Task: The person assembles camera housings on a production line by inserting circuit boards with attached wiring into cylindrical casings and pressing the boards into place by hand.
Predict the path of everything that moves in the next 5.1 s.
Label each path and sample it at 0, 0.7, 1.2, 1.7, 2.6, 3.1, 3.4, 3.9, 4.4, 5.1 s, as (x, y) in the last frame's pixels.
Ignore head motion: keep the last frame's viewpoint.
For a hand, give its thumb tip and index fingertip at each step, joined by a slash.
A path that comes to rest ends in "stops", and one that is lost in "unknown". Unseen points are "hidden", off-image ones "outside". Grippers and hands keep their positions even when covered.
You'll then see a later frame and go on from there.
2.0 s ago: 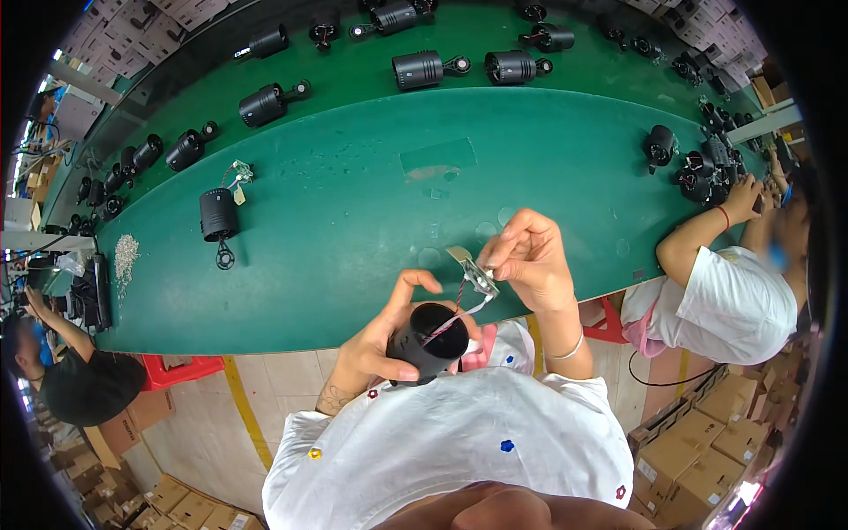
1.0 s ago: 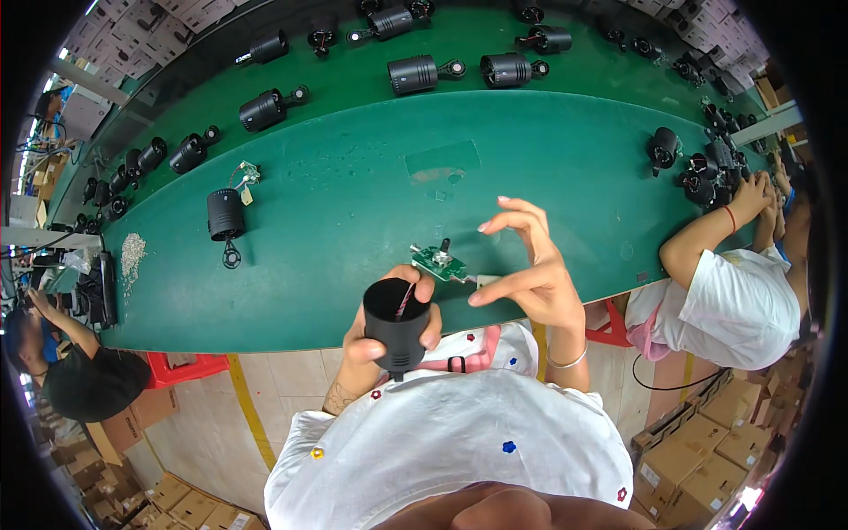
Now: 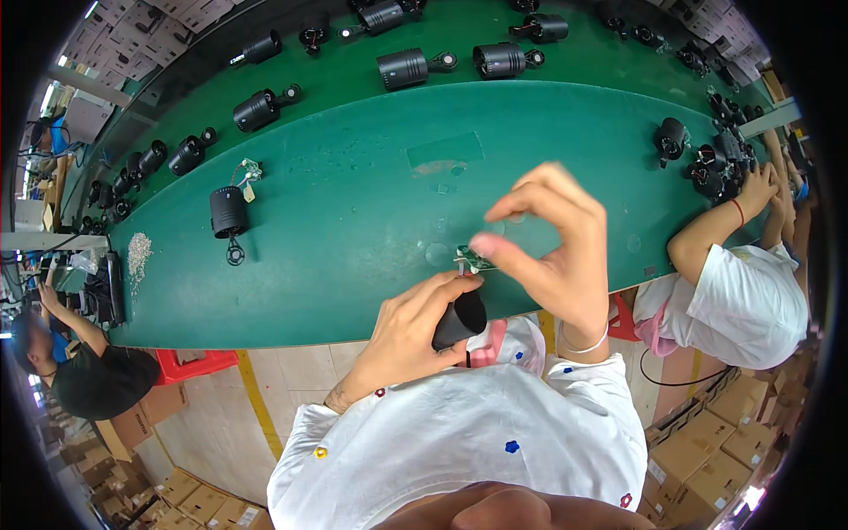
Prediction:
black cylindrical camera housing: (458, 319) (462, 311) (454, 309) (459, 308) (451, 296) (444, 298) (436, 295) (441, 295) (437, 285) (426, 281)
green circuit board with wires: (474, 258) (452, 270) (479, 270) (477, 280) (453, 292) (445, 292) (466, 281) (492, 251) (446, 272) (424, 275)
left hand: (462, 342)/(476, 285) (469, 307)/(466, 291) (479, 340)/(440, 258) (488, 341)/(471, 256) (482, 298)/(454, 237) (474, 295)/(449, 232) (471, 299)/(452, 249) (481, 302)/(458, 285) (474, 289)/(434, 239) (459, 270)/(406, 207)
right hand: (491, 235)/(482, 212) (445, 260)/(446, 247) (481, 277)/(489, 255) (483, 293)/(488, 280) (469, 308)/(459, 305) (460, 315)/(447, 313) (481, 299)/(468, 294) (499, 263)/(496, 257) (469, 283)/(454, 281) (444, 295)/(429, 287)

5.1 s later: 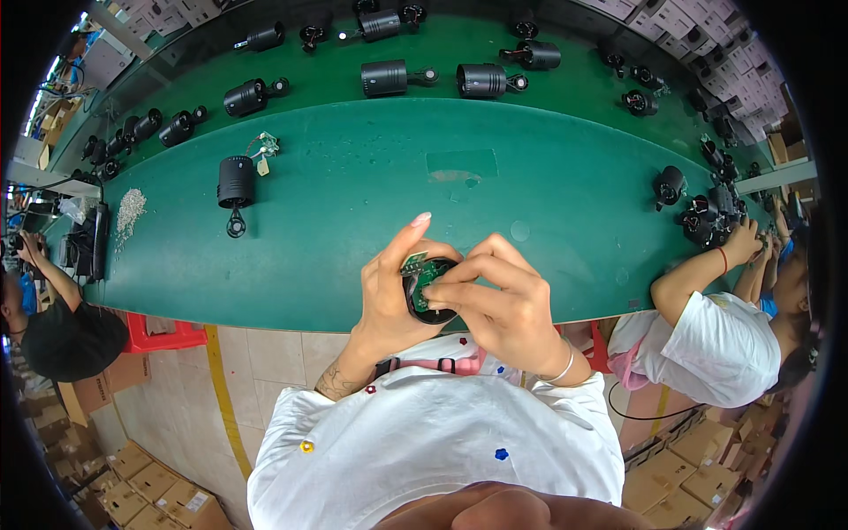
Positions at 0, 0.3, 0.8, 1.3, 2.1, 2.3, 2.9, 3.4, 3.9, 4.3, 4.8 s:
black cylindrical camera housing: (431, 290) (432, 289) (439, 323) (445, 323) (448, 294) (455, 294) (444, 284) (441, 285) (437, 277) (439, 277) (430, 284)
green circuit board with wires: (431, 285) (434, 285) (503, 279) (487, 280) (470, 267) (465, 271) (449, 279) (443, 282) (440, 274) (439, 275) (430, 279)
left hand: (461, 283)/(426, 217) (461, 291)/(425, 226) (426, 384)/(465, 289) (473, 359)/(487, 304) (473, 313)/(449, 260) (474, 312)/(459, 261) (468, 303)/(449, 249) (469, 291)/(451, 252) (459, 280)/(442, 243) (453, 282)/(440, 246) (457, 290)/(420, 227)
right hand: (447, 306)/(435, 297) (446, 298)/(439, 288) (511, 288)/(524, 265) (507, 279)/(504, 252) (479, 281)/(474, 277) (474, 288)/(466, 284) (460, 292)/(452, 287) (453, 299)/(443, 295) (450, 281)/(442, 276) (454, 277)/(444, 270) (435, 280)/(434, 243)

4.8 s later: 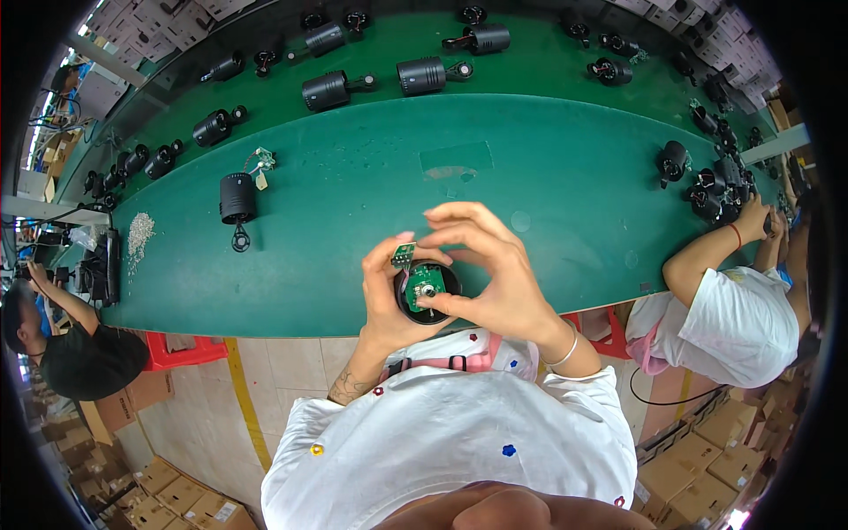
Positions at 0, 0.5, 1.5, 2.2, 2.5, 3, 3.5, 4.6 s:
black cylindrical camera housing: (428, 291) (432, 293) (440, 279) (443, 282) (445, 283) (443, 280) (451, 277) (506, 119)
green circuit board with wires: (425, 288) (428, 287) (443, 279) (449, 278) (453, 278) (454, 280) (459, 275) (504, 119)
left hand: (458, 295)/(411, 236) (457, 292)/(410, 229) (466, 304)/(438, 241) (474, 291)/(438, 254) (475, 286)/(438, 255) (471, 276)/(445, 260) (469, 275)/(453, 264) (319, 192)/(275, 168)
right hand: (431, 288)/(426, 252) (431, 302)/(423, 268) (448, 269)/(453, 252) (440, 293)/(444, 287) (442, 294)/(448, 287) (447, 293)/(456, 279) (442, 300)/(469, 247) (504, 133)/(507, 102)

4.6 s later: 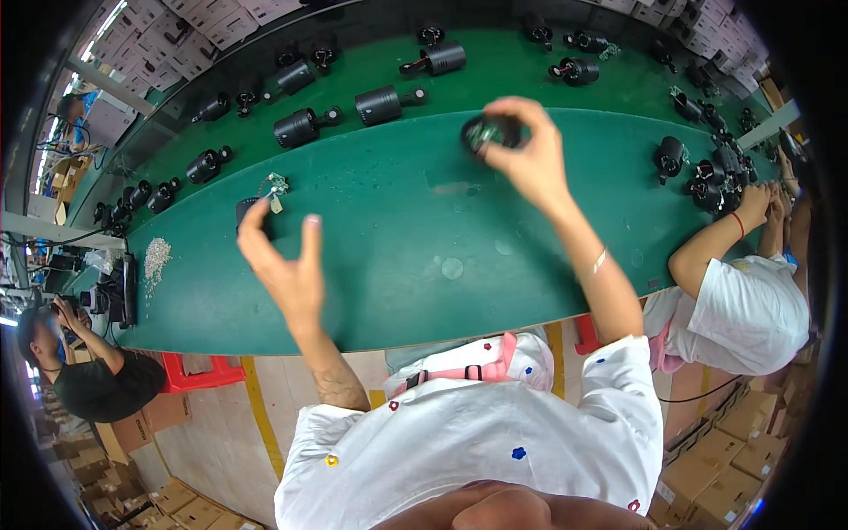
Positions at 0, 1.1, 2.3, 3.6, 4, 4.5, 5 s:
black cylindrical camera housing: (492, 135) (509, 131) (473, 281) (492, 82) (505, 92) stops
green circuit board with wires: (489, 135) (506, 131) (474, 279) hidden hidden hidden hidden
black cylindrical camera housing: (249, 216) (249, 216) (249, 216) (289, 215) (304, 231) (465, 290) (489, 287)
green circuit board with wires: (277, 184) (277, 184) (277, 184) (305, 181) (305, 193) (516, 253) (534, 247)
left hand: (313, 222)/(269, 202) (289, 237)/(248, 218) (508, 283)/(481, 235) (301, 219)/(272, 199) (329, 236)/(286, 215) (473, 305)/(443, 259) (491, 305)/(462, 261)
right hand: (491, 149)/(491, 118) (509, 146)/(503, 102) (492, 302)/(477, 241) (494, 92)/(498, 65) (509, 150)/(503, 122) (518, 261)/(504, 224) (539, 239)/(531, 235)

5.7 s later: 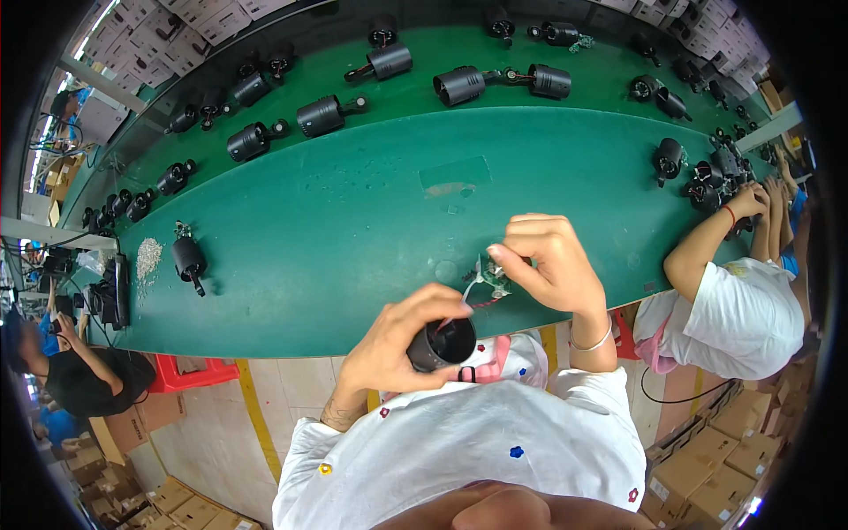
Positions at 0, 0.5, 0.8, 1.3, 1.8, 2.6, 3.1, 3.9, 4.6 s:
black cylindrical camera housing: (441, 342) (425, 332) (456, 331) (468, 345) (451, 312) (493, 311) (491, 291) (501, 282) (512, 276)
green circuit board with wires: (493, 277) (481, 265) (498, 256) (498, 277) (490, 248) (516, 250) (531, 244) (507, 275) (512, 272)
left hand: (452, 369)/(463, 301) (415, 376)/(452, 271) (443, 380)/(454, 266) (463, 379)/(493, 306) (416, 351)/(459, 261) (497, 346)/(475, 247) (502, 326)/(457, 242) (512, 288)/(502, 250) (505, 278)/(502, 245)
right hand: (496, 252)/(519, 263) (493, 259)/(492, 257) (498, 243)/(500, 252) (476, 258)/(519, 272) (475, 239)/(469, 244) (499, 271)/(509, 261) (508, 271)/(513, 262) (499, 296)/(497, 294) (503, 285)/(500, 282)

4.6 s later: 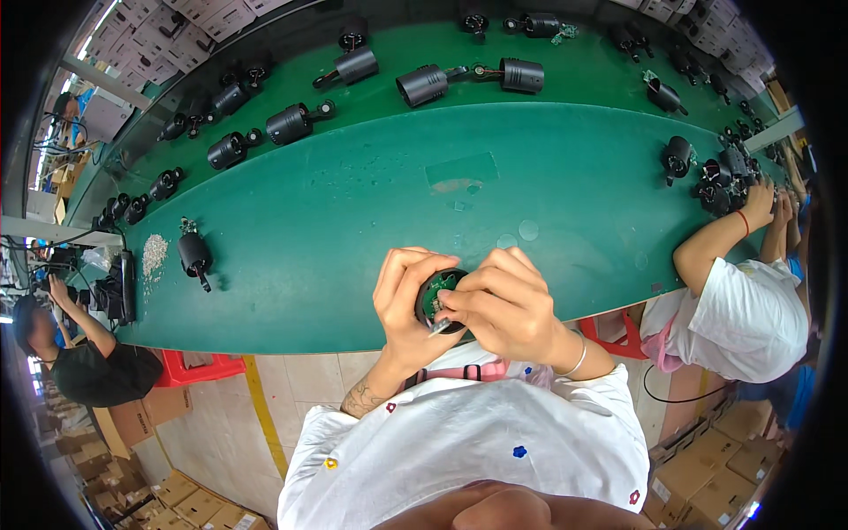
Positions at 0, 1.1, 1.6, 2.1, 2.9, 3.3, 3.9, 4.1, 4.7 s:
black cylindrical camera housing: (444, 301) (443, 288) (456, 290) (460, 268) (461, 279) (473, 282) (482, 283) (485, 280) (485, 272)
green circuit board with wires: (443, 297) (446, 288) (455, 284) (461, 267) (464, 276) (482, 275) (490, 276) (492, 276) (491, 266)
left hand: (459, 293)/(451, 261) (468, 287)/(409, 227) (485, 293)/(446, 219) (466, 278)/(449, 216) (503, 292)/(468, 246) (505, 289)/(475, 254) (499, 277)/(483, 254) (494, 272)/(484, 254) (498, 261)/(486, 248)
right hand: (453, 302)/(448, 300) (448, 298)/(435, 254) (450, 302)/(436, 260) (467, 282)/(470, 243) (482, 282)/(486, 272) (478, 292)/(480, 281) (478, 288)/(484, 283) (476, 290)/(484, 284) (484, 275)/(503, 229)

